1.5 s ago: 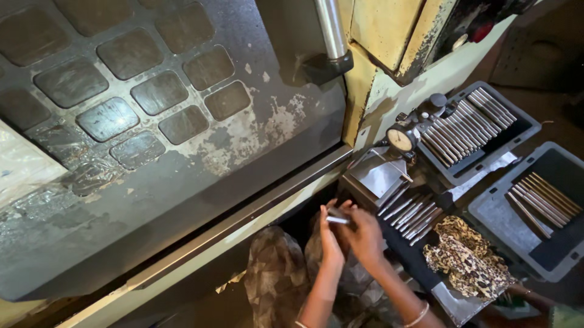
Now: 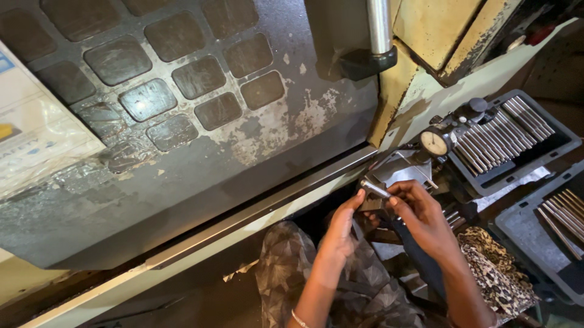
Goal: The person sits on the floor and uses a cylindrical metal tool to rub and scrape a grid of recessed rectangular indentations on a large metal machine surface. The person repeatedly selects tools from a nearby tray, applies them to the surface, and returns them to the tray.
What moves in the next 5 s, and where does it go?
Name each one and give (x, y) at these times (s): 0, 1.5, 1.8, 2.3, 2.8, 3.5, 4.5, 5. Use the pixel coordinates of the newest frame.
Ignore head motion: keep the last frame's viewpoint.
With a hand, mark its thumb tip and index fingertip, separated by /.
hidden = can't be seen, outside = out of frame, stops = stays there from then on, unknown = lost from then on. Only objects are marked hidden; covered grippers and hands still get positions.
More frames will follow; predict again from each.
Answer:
machined steel rod: (377, 190) (386, 180) (356, 185) (366, 171) (348, 181) (346, 188) (352, 194) (363, 173)
brass-tinted notched gauge plate: hidden (321, 174) (327, 175) (345, 194) (337, 191) (349, 192) (352, 185) (340, 188)
silver notched gauge plate: (371, 202) (327, 205) (333, 207) (309, 216) (324, 220) (325, 220) (331, 220) (328, 217)
left hand: (360, 192)/(369, 198) (309, 181)/(328, 176) (314, 177)/(329, 175) (300, 188)/(318, 201) (321, 182)/(335, 198) (333, 187)/(336, 207) (333, 181)/(345, 191) (324, 181)/(336, 190)
right hand: (393, 201)/(390, 193) (368, 191)/(370, 193) (345, 195)/(344, 199) (355, 183)/(358, 189) (360, 189)/(354, 188) (356, 199)/(352, 204) (347, 204)/(345, 208) (351, 180)/(351, 185)

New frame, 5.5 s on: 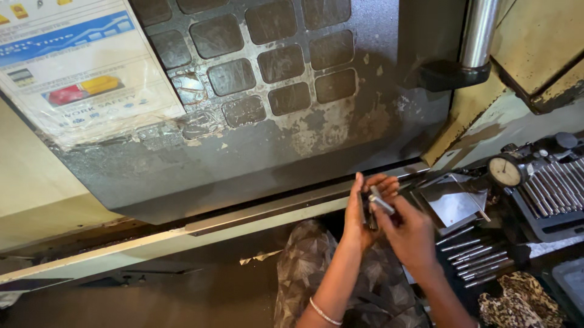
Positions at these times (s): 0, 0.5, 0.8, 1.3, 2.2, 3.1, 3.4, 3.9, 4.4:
machined steel rod: (382, 205) (390, 203) (449, 192) (477, 185) (433, 188) (443, 197) (572, 199) hidden hidden
silver notched gauge plate: (365, 210) (377, 205) (401, 204) hidden hidden hidden hidden hidden hidden
left hand: (355, 177)/(380, 181) (369, 178)/(387, 179) (395, 190)/(404, 186) (391, 196)/(399, 195) (399, 193)/(400, 183) (426, 212)/(412, 179) (440, 221)/(439, 206) (465, 260)/(462, 250) (472, 269)/(449, 245)
right hand: (375, 210)/(383, 203) (386, 216)/(396, 203) (445, 200)/(452, 203) (474, 189)/(486, 194) (432, 204)/(439, 192) (431, 214)/(438, 199) (556, 209)/(556, 207) (556, 168)/(568, 163) (542, 196)/(539, 200)

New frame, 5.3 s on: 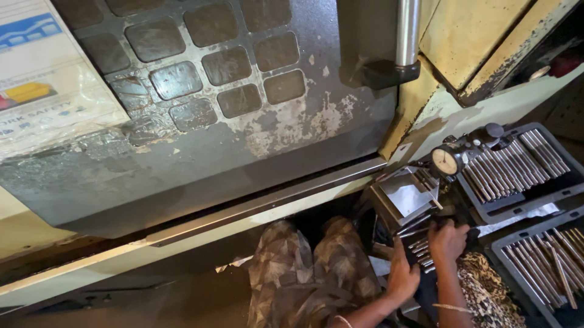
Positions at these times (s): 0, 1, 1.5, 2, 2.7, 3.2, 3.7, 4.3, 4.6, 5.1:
smooth steel rod: hidden (399, 206) (362, 202) (308, 50) (271, 32) stops
left hand: (418, 259)/(397, 229) (354, 203)/(355, 193) (353, 219)/(349, 197) (228, 40)/(186, 3) (231, 32)/outside stops
right hand: (431, 219)/(448, 221) (392, 195)/(376, 198) (385, 180)/(372, 190) (292, 47)/(295, 18) (256, 25)/outside (257, 25)/outside (260, 26)/(255, 1) stops

